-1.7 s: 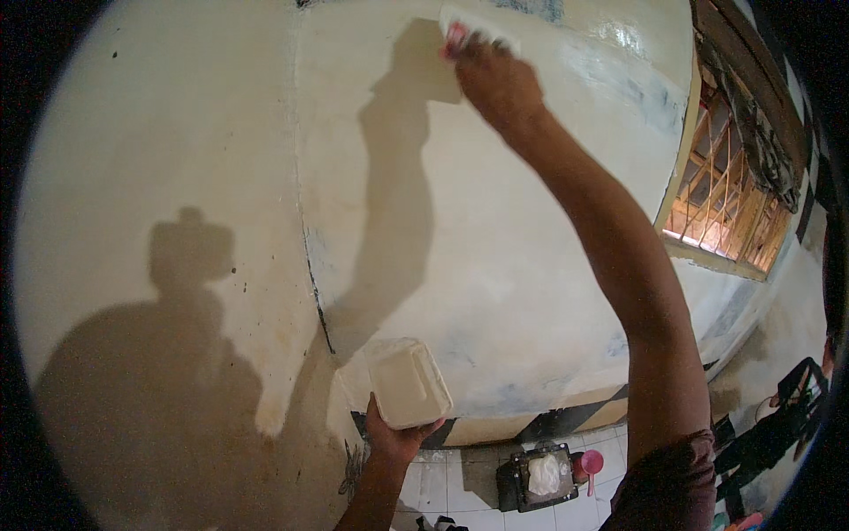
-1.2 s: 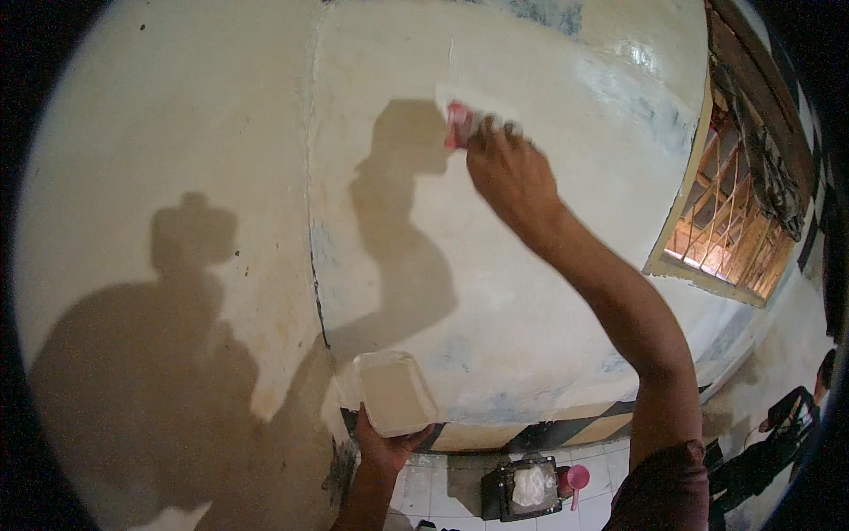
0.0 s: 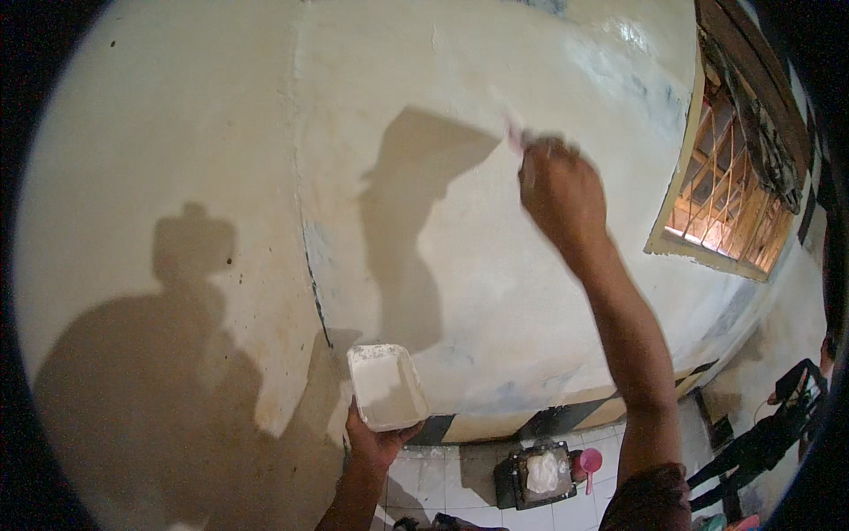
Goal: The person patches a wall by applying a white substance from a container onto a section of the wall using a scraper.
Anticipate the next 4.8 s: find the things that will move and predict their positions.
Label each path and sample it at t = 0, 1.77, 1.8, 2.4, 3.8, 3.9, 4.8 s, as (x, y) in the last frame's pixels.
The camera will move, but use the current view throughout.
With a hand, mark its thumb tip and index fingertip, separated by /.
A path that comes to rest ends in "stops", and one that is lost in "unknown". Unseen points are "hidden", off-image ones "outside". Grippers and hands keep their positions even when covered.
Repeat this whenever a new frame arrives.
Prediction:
white rectangular plastic container: (386, 386) (376, 386) (374, 386) (364, 384) (383, 388) (379, 388) (359, 396)
red plastic scraper: (515, 130) (564, 65) (578, 59) (431, 133) (493, 229) (521, 182) (410, 63)
left hand: (358, 393)/(391, 380) (342, 393)/(375, 377) (342, 393)/(374, 377) (331, 393)/(361, 376) (350, 391)/(384, 377) (347, 391)/(381, 377) (327, 403)/(359, 386)
right hand: (532, 166)/(534, 154) (565, 83)/(571, 80) (577, 69)/(582, 70) (437, 156)/(433, 142) (517, 244)/(512, 228) (541, 210)/(542, 203) (407, 92)/(396, 64)

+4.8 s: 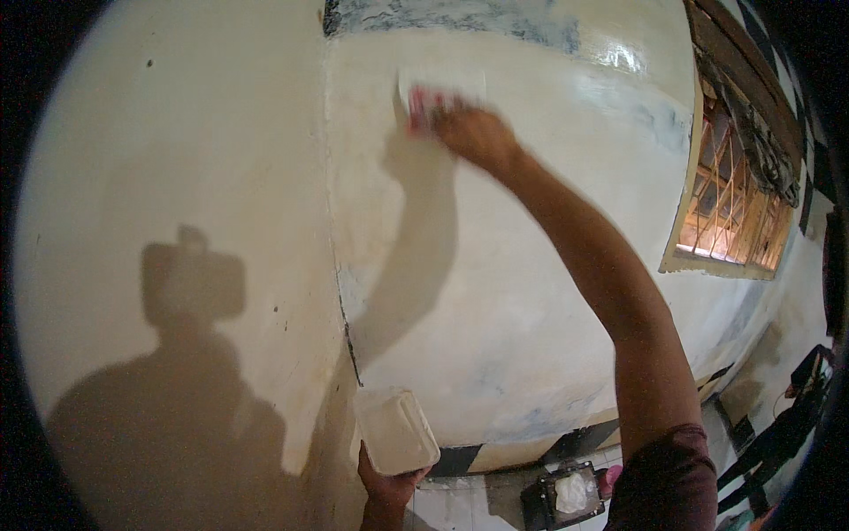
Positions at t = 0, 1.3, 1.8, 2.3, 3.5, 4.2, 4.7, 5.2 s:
white rectangular plastic container: (397, 431) (401, 431) (401, 436) (394, 436) (394, 444) (383, 453) (418, 436) (436, 430)
red plastic scraper: (436, 104) (448, 73) (353, 67) (394, 259) (392, 251) (444, 156) (518, 262) (476, 408)
left hand: (365, 439)/(396, 421) (366, 442)/(397, 422) (365, 449)/(396, 429) (360, 450)/(389, 431) (362, 460)/(387, 439) (349, 467)/(377, 446) (384, 445)/(414, 425) (409, 444)/(438, 426)
right hand: (435, 133)/(423, 104) (474, 85)/(460, 71) (386, 81)/(366, 67) (402, 275)/(383, 251) (389, 279)/(382, 253) (463, 171)/(436, 165) (551, 277)/(539, 272) (496, 395)/(486, 398)

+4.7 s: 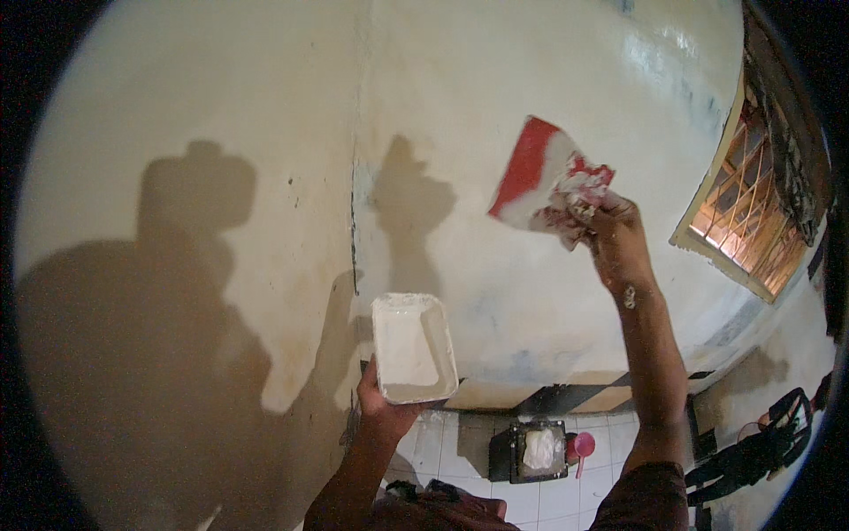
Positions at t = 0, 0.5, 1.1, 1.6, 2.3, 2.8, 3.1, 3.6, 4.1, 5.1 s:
white rectangular plastic container: (414, 348) (433, 345) (456, 348) (448, 352) (452, 354) (453, 356) (453, 357) (454, 359) (442, 362) (436, 350)
red plastic scraper: (548, 181) (478, 326) (461, 344) (471, 341) (467, 344) (455, 345) (459, 345) (454, 349) (465, 335) (477, 310)
left hand: (378, 353)/(412, 336) (404, 355)/(435, 341) (419, 345)/(457, 338) (419, 351)/(454, 343) (422, 354)/(456, 345) unknown
right hand: (578, 203)/(567, 195) (501, 316)/(489, 318) (476, 339)/(467, 344) (487, 331)/(482, 339) (481, 331)/(478, 341) (474, 339)/(463, 341) (475, 335)/(466, 343) (467, 343)/(459, 350) (482, 327)/(475, 333) (501, 314)/(489, 303)

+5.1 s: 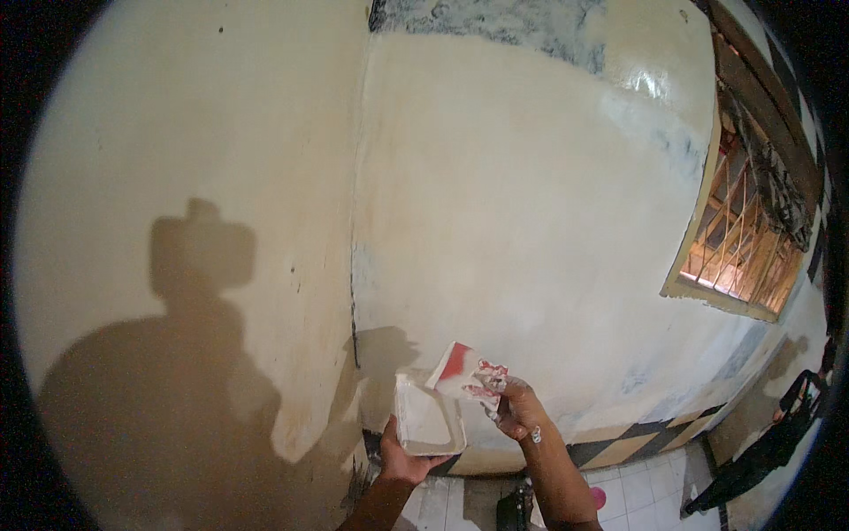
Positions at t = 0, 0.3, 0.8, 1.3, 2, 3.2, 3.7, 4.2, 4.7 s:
white rectangular plastic container: (430, 414) (417, 401) (410, 389) (395, 381) (396, 395) hidden hidden (411, 392) (409, 390)
red plastic scraper: (468, 376) (511, 201) outside outside outside (576, 15) (549, 34) (562, 81) outside
left hand: (393, 412)/(428, 405) (386, 401)/(414, 392) (371, 398)/(401, 390) (361, 392)/(391, 383) (365, 415)/(386, 408) unknown
right hand: (492, 379)/(480, 369) (546, 205)/(531, 192) outside outside outside (579, 38)/(572, 20) (562, 58)/(558, 47) (583, 93)/(574, 88) outside

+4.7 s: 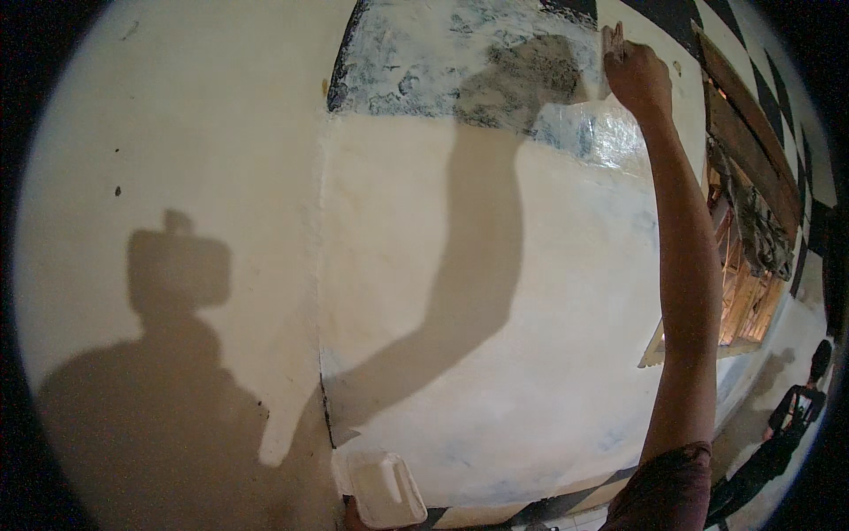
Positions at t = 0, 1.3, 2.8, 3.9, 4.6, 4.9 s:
white rectangular plastic container: (385, 490) (366, 497) (373, 507) (365, 509) (402, 496) (404, 479)
red plastic scraper: (610, 56) (446, 51) (407, 310) (399, 364) (424, 450) (431, 452)
left hand: (352, 495)/(382, 483) (334, 504)/(361, 492) (336, 516)/(363, 504) (339, 513)/(364, 499) (367, 496)/(394, 482) (374, 476)/(401, 467)
right hand: (609, 51)/(616, 58) (461, 83)/(449, 69) (416, 342)/(401, 324) (398, 368)/(392, 354) (447, 458)/(440, 446) (454, 457)/(444, 452)

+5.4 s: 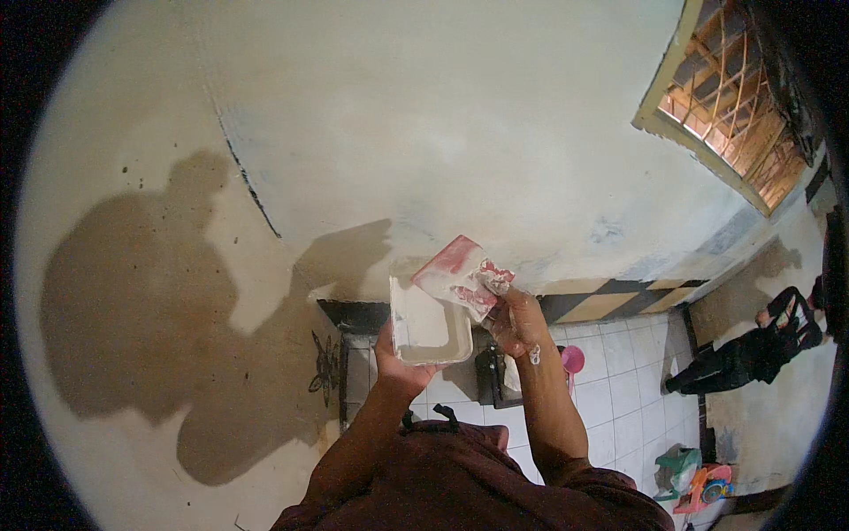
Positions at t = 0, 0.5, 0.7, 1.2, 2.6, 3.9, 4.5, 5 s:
white rectangular plastic container: (430, 323) (428, 304) (430, 304) (435, 301) (389, 296) (386, 307) (386, 297) (383, 288)
red plastic scraper: (463, 276) (477, 270) (485, 268) (441, 310) (468, 263) (431, 249) (426, 282) (403, 278)
left hand: (390, 316)/(425, 301) (394, 303)/(429, 293) (397, 302)/(430, 294) (410, 297)/(446, 287) (355, 306)/(383, 291) (349, 303)/(387, 295) (350, 296)/(385, 288) (352, 287)/(386, 277)
right hand: (494, 278)/(482, 269) (500, 279)/(490, 271) (501, 284)/(496, 278) (473, 333)/(462, 306) (488, 269)/(484, 265) (418, 233)/(428, 233) (413, 263)/(422, 274) (417, 264)/(412, 269)

